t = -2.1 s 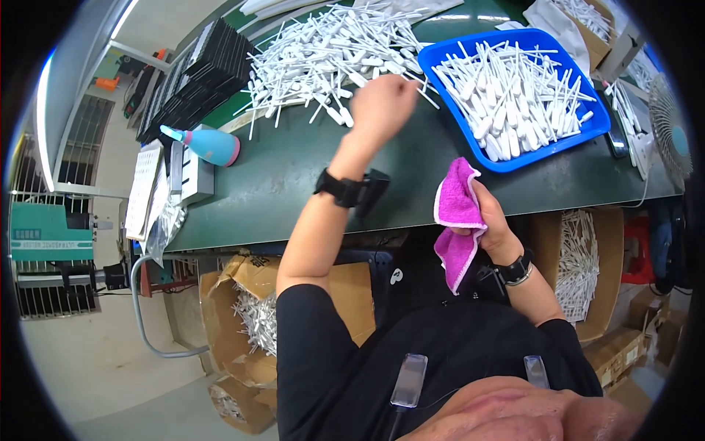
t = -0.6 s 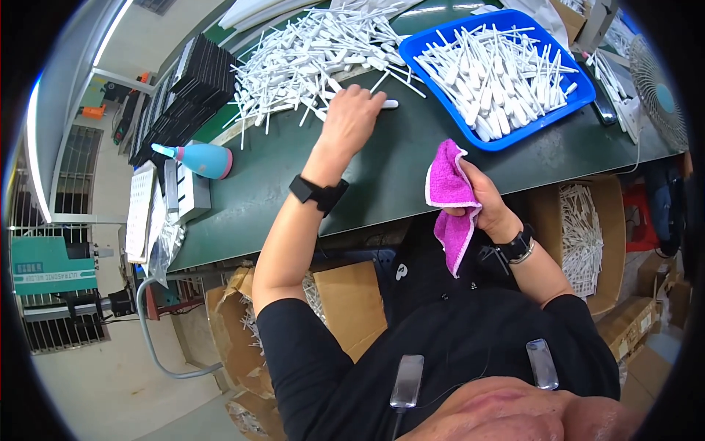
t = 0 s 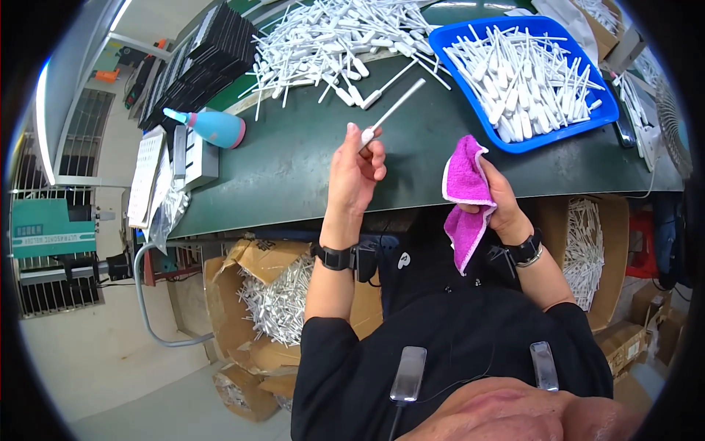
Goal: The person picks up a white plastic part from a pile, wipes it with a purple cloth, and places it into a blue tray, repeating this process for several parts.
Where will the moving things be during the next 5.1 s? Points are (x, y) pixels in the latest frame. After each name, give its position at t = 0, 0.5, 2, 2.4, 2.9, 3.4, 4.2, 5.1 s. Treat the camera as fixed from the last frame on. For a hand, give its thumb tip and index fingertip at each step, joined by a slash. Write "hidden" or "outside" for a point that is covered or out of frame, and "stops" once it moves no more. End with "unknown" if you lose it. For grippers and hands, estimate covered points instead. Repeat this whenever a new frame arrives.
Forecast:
purple cloth: (467, 198) (464, 198) (435, 193) (443, 190) (454, 185) (456, 183) (467, 141) (455, 174)
white plastic part: (390, 112) (373, 112) (416, 136) (449, 77) hidden hidden hidden hidden
white plastic part: (388, 85) (388, 85) (388, 85) (392, 81) (398, 76) (380, 88) (459, 188) (453, 104)
left hand: (357, 127)/(375, 125) (369, 140)/(384, 133) (407, 119)/(417, 130) (411, 24)/(429, 37) (380, 81)/(369, 83) (376, 113)/(383, 111) (451, 198)/(459, 210) (433, 63)/(447, 80)
right hand: (475, 153)/(459, 167) (471, 151)/(461, 169) (426, 158)/(414, 167) (453, 156)/(442, 162) (467, 145)/(450, 152) (471, 143)/(453, 148) (495, 118)/(475, 121) (457, 142)/(442, 144)

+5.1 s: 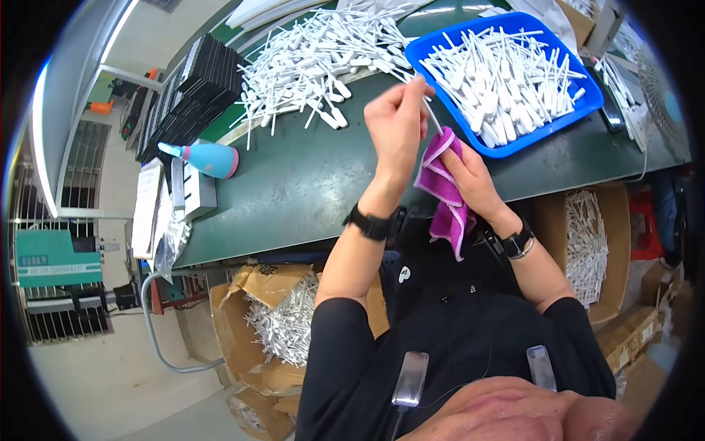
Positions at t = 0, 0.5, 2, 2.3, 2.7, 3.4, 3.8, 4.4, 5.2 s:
purple cloth: (444, 185) (448, 191) (450, 191) (449, 189) (435, 174) (448, 176) (452, 196) stops
white plastic part: hidden hidden (358, 121) (352, 121) (385, 119) (456, 137) (426, 123) hidden hidden
left hand: (409, 78)/(426, 93) (378, 62)/(354, 72) (364, 148)/(376, 141) (357, 149)/(371, 145) (392, 163)/(405, 164) (434, 188)/(427, 197) (412, 89)/(426, 107) (371, 88)/(350, 103) (367, 142)/(382, 145)
right hand: (442, 154)/(429, 156) (455, 150)/(439, 152) (458, 147)/(442, 148) (458, 148)/(441, 149) (465, 131)/(442, 130) (454, 145)/(439, 145) (444, 156)/(428, 160) (458, 149)/(445, 158) (462, 146)/(448, 153)

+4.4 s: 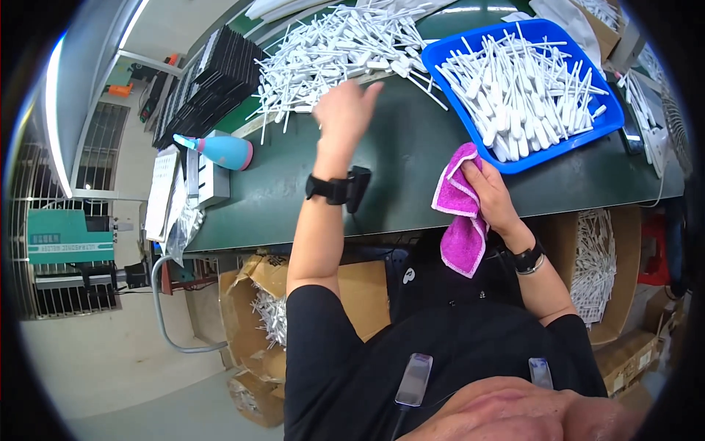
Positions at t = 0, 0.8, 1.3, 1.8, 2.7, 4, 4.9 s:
purple cloth: (460, 207) (462, 206) (447, 189) (445, 197) (465, 210) (468, 207) (491, 188)
white plastic part: hidden (375, 125) (449, 157) (452, 148) (472, 75) hidden hidden
white plastic part: hidden (329, 128) (329, 128) (329, 128) (329, 128) (379, 127) (472, 212)
left hand: (384, 91)/(364, 104) (377, 147)/(392, 151) (432, 188)/(437, 190) (451, 206)/(439, 214) (471, 54)/(460, 64) (379, 151)/(387, 144) (464, 224)/(464, 232)
right hand: (467, 161)/(453, 168) (472, 158)/(457, 164) (481, 148)/(459, 152) (459, 165)/(446, 171) (467, 168)/(459, 182) (474, 163)/(463, 175) (507, 137)/(489, 142)

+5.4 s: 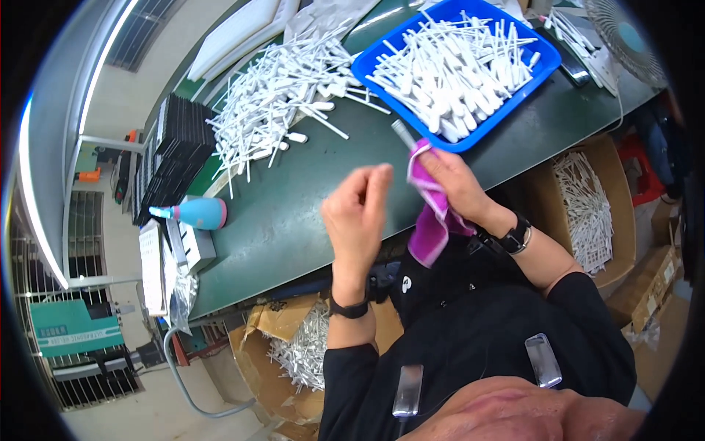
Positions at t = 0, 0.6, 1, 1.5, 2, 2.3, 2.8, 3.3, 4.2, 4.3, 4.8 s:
purple cloth: (431, 202) (424, 196) (430, 196) (430, 197) (431, 196) (421, 183) (402, 193) (422, 202) (436, 199) stops
white plastic part: (412, 146) (393, 63) hidden hidden hidden hidden hidden hidden hidden hidden hidden
white plastic part: hidden hidden hidden (295, 152) (315, 159) (330, 166) (395, 151) (388, 150) hidden hidden hidden
white plastic part: hidden hidden hidden hidden hidden hidden hidden hidden (306, 123) (300, 138) (310, 168)
left hand: (383, 168)/(384, 178) (365, 28)/(388, 43) (307, 118)/(293, 130) (312, 164)/(316, 179) (321, 180)/(337, 177) (344, 191)/(361, 190) (408, 208)/(417, 223) (366, 128)/(387, 140) (321, 136)/(303, 128) (320, 154)/(309, 146) (330, 191)/(332, 179)
right hand: (423, 158)/(412, 173) (417, 157)/(410, 168) (422, 155)/(417, 168) (423, 154)/(418, 168) (427, 150)/(418, 163) (442, 138)/(415, 142) (400, 158)/(391, 182) (404, 171)/(406, 186) (422, 155)/(420, 171) stops

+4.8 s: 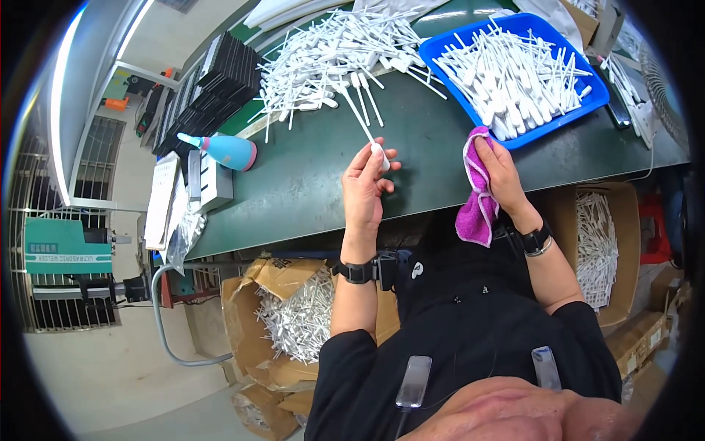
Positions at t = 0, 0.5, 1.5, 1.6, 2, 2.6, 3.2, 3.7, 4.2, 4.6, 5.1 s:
purple cloth: (477, 187) (472, 172) (465, 185) (473, 185) (472, 185) (474, 187) (474, 185) (472, 181) (493, 155) (471, 194) (471, 187)
white plastic part: (365, 126) (467, 175) (448, 108) (460, 82) hidden hidden hidden hidden hidden hidden hidden
white plastic part: hidden hidden hidden hidden hidden (360, 89) (373, 111) (378, 125) (483, 181) (464, 143) (446, 89)
left hand: (378, 153)/(382, 143) (465, 203)/(465, 212) (430, 72)/(445, 91) (419, 37)/(441, 54) (402, 61)/(383, 68) (365, 98)/(358, 97) (374, 135)/(370, 120) (380, 147)/(374, 130) (472, 209)/(475, 212) (436, 154)/(431, 157) (405, 44)/(423, 57)
right hand: (478, 141)/(471, 156) (479, 128)/(466, 142) (459, 148)/(450, 162) (470, 143)/(462, 156) (472, 144)/(465, 160) (474, 141)/(466, 157) (475, 137)/(469, 155) (485, 126)/(470, 138) (512, 108)/(497, 114) (462, 149)/(458, 171) (465, 156)/(458, 173)

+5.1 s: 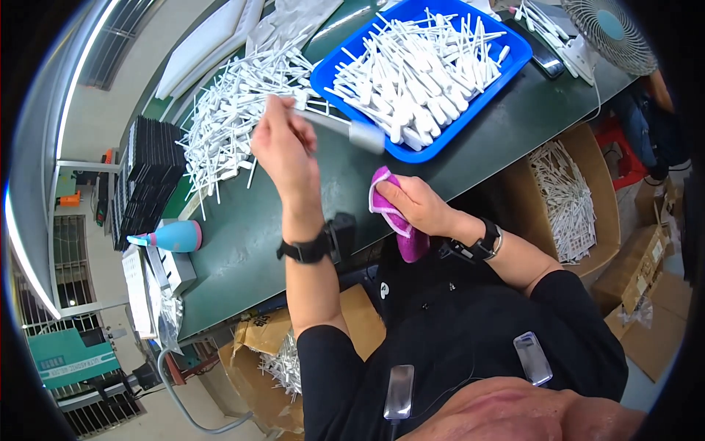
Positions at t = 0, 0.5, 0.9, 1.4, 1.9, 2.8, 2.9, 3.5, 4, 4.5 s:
purple cloth: (397, 214) (397, 215) (402, 214) (402, 214) (403, 213) (363, 211) (370, 211) (382, 232) (384, 224) (381, 237)
white plastic part: hidden hidden (258, 139) (265, 154) (279, 175) (344, 170) (352, 167) (345, 196) (345, 183) (339, 198)
left hand: (278, 96)/(302, 101) (277, 115)/(266, 127) (272, 137)/(261, 146) (286, 159)/(285, 153) (291, 196)/(290, 182) (379, 221)/(392, 233) (376, 212)/(385, 219) (321, 173)/(342, 182) (312, 171)/(336, 172) (295, 173)/(319, 179)
right hand: (379, 186)/(380, 203) (381, 181)/(385, 204) (386, 173)/(385, 194) (388, 174)/(388, 193) (388, 173)/(388, 192) (355, 176)/(348, 196) (353, 183)/(348, 201) (372, 208)/(363, 214) (379, 202)/(362, 202) (373, 218)/(363, 224)

